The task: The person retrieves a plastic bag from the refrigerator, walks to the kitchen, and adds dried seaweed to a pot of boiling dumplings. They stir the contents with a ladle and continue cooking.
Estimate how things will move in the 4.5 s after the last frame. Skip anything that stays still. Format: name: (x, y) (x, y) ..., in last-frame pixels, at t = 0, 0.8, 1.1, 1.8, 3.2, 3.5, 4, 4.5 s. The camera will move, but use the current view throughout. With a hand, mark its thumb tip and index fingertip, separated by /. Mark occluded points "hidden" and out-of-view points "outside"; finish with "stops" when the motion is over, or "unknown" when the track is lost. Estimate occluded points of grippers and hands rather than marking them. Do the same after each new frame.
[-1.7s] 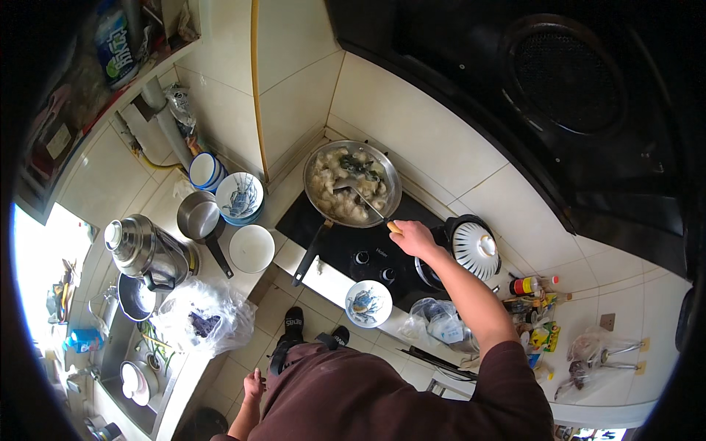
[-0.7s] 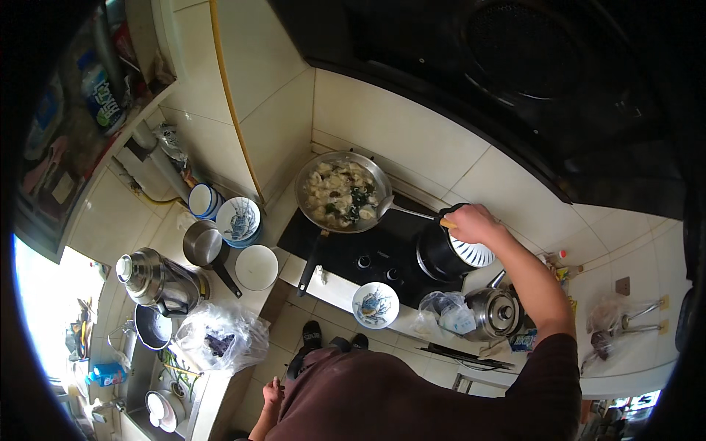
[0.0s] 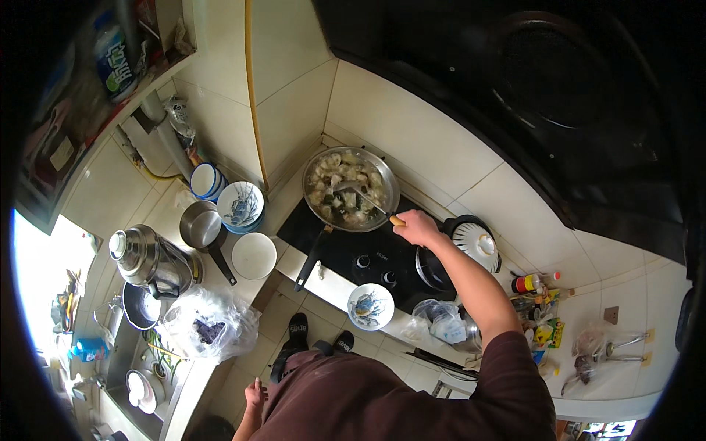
metal ladle with wooden handle: (377, 206) (421, 226) (393, 230) (368, 202) (403, 197) (397, 219) (393, 253) (379, 248)
left hand: (258, 378)/(262, 384) (262, 370)/(265, 377) (258, 370)/(262, 375) (262, 376)/(266, 385) (265, 368)/(268, 375) (263, 370)/(268, 376) (259, 363)/(261, 369) (255, 350)/(250, 352)
right hand: (396, 228)/(402, 227) (451, 244)/(453, 240) (418, 254)/(422, 247) (381, 228)/(388, 231) (405, 223)/(412, 225) (400, 247)/(406, 236) (398, 287)/(406, 276) (386, 280)/(391, 275)

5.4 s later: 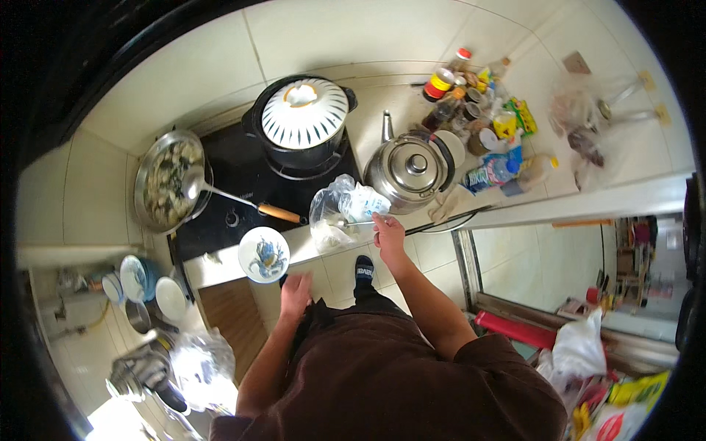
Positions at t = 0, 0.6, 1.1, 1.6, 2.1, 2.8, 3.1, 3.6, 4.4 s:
small metal spoon: (357, 224) (356, 226) (364, 226) (361, 226) (358, 220) (146, 170) (154, 160) (124, 194) (353, 228)
left hand: (308, 276)/(309, 282) (325, 239)/(321, 239) (325, 241)/(315, 241) (320, 295)/(314, 292) (302, 356)/(306, 364) (297, 371)/(298, 372) (287, 373)/(290, 374) (287, 365)/(291, 366) (267, 338)/(270, 343)
right hand: (375, 215)/(376, 218) (361, 221)/(359, 224) (380, 213)/(373, 221) (380, 212)/(376, 219) (388, 206)/(381, 214) (168, 141)/(172, 149) (181, 132)/(186, 140) (153, 177)/(156, 172) (381, 218)/(374, 223)

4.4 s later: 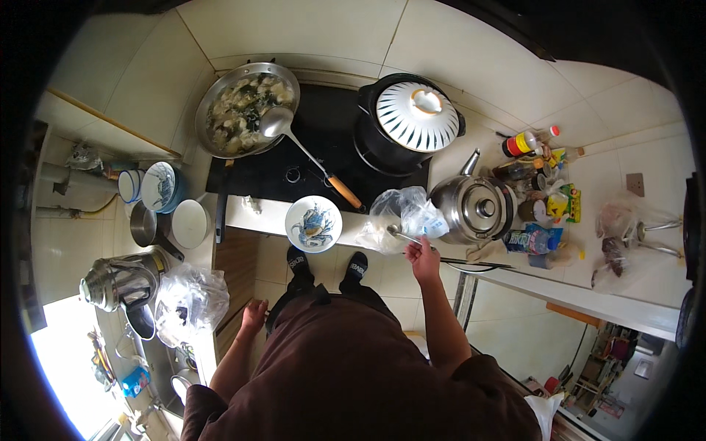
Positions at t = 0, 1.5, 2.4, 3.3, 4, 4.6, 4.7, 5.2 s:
metal ladle with wooden handle: (313, 160) (306, 124) (250, 119) (285, 124) (253, 111) (303, 105) (297, 116) (272, 125)
small metal spoon: (405, 236) (394, 251) (394, 251) (394, 251) (394, 251) (394, 251) (394, 251) hidden
left hand: (265, 301)/(265, 307) (260, 320)/(266, 323) (265, 333)/(271, 337) (268, 330)/(273, 333) (274, 339)/(280, 342) (231, 315)/(241, 325) (202, 312)/(208, 329) outside
right hand: (426, 237)/(417, 238) (358, 136)/(365, 125) (278, 136)/(290, 130) (339, 130)/(340, 122) (285, 127)/(295, 125) (361, 103)/(362, 97) (355, 114)/(355, 107) (316, 135)/(319, 131)

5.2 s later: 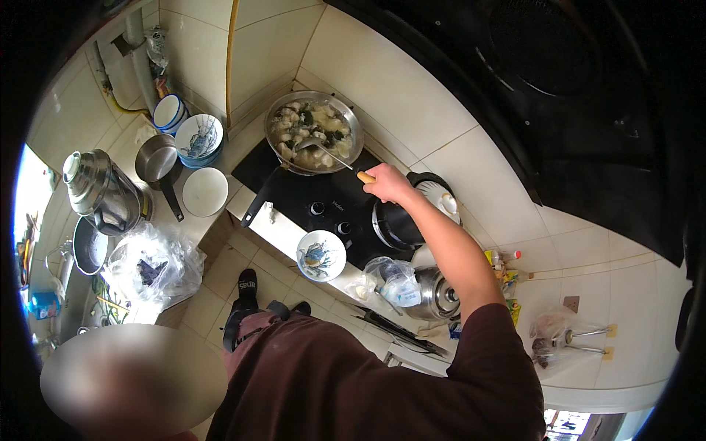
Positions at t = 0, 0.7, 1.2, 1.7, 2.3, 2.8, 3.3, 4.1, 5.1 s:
metal ladle with wooden handle: (341, 161) (355, 148) (370, 174) (326, 157) (360, 161) (339, 175) (340, 170) (334, 172) (336, 176)
left hand: (224, 420)/outside (220, 322)/(202, 326) (216, 343)/(216, 349) (209, 328)/(212, 333) (214, 336)/(216, 341) (211, 333)/(212, 337) (210, 333)/(212, 338) (210, 332)/(211, 336) (208, 328)/(210, 332)
right hand: (367, 188)/(369, 186) (375, 176)/(377, 169) (402, 198)/(403, 193) (346, 183)/(351, 180) (356, 187)/(357, 195) (344, 197)/(339, 202) (338, 198)/(338, 205) (340, 209)/(346, 218) (363, 205)/(363, 199)

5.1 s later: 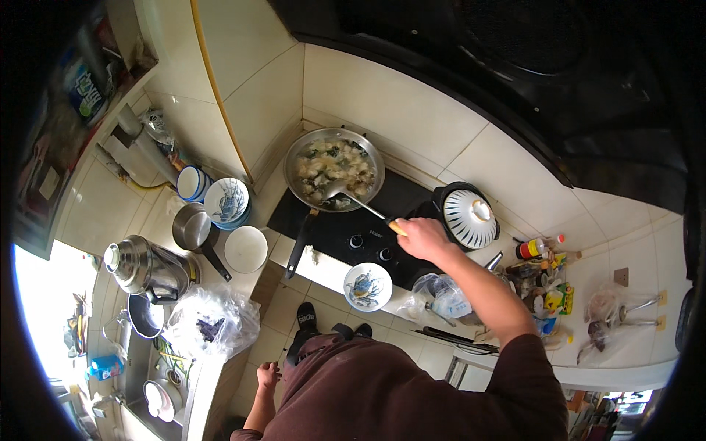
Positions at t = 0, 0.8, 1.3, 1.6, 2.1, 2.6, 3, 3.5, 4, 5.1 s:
metal ladle with wooden handle: (372, 211) (411, 203) (393, 209) (387, 211) (395, 201) (391, 207) (392, 210) (391, 211) (368, 210) (367, 214)
right hand: (402, 234)/(402, 227) (445, 228)/(445, 222) (429, 230)/(432, 227) (417, 236)/(423, 232) (413, 228)/(419, 235) (415, 237)/(423, 241) (419, 240)/(427, 244) (419, 240)/(426, 243) (393, 236)/(398, 235) (392, 221)/(383, 233)

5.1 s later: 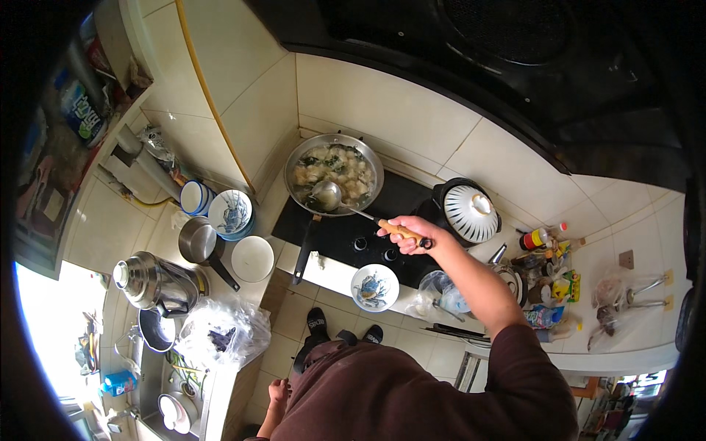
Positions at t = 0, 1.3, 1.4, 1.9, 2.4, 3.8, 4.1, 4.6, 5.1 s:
metal ladle with wooden handle: (366, 216) (353, 218) (358, 217) (367, 202) (372, 202) (363, 224) (357, 212) (353, 213) (351, 202)
right hand: (391, 222)/(383, 234) (370, 236)/(376, 247) (375, 229)/(372, 240) (384, 221)/(372, 227) (384, 220)/(376, 226) (382, 246)/(391, 255) (376, 230)/(384, 237) (379, 219)/(369, 230) (372, 228)/(376, 222)

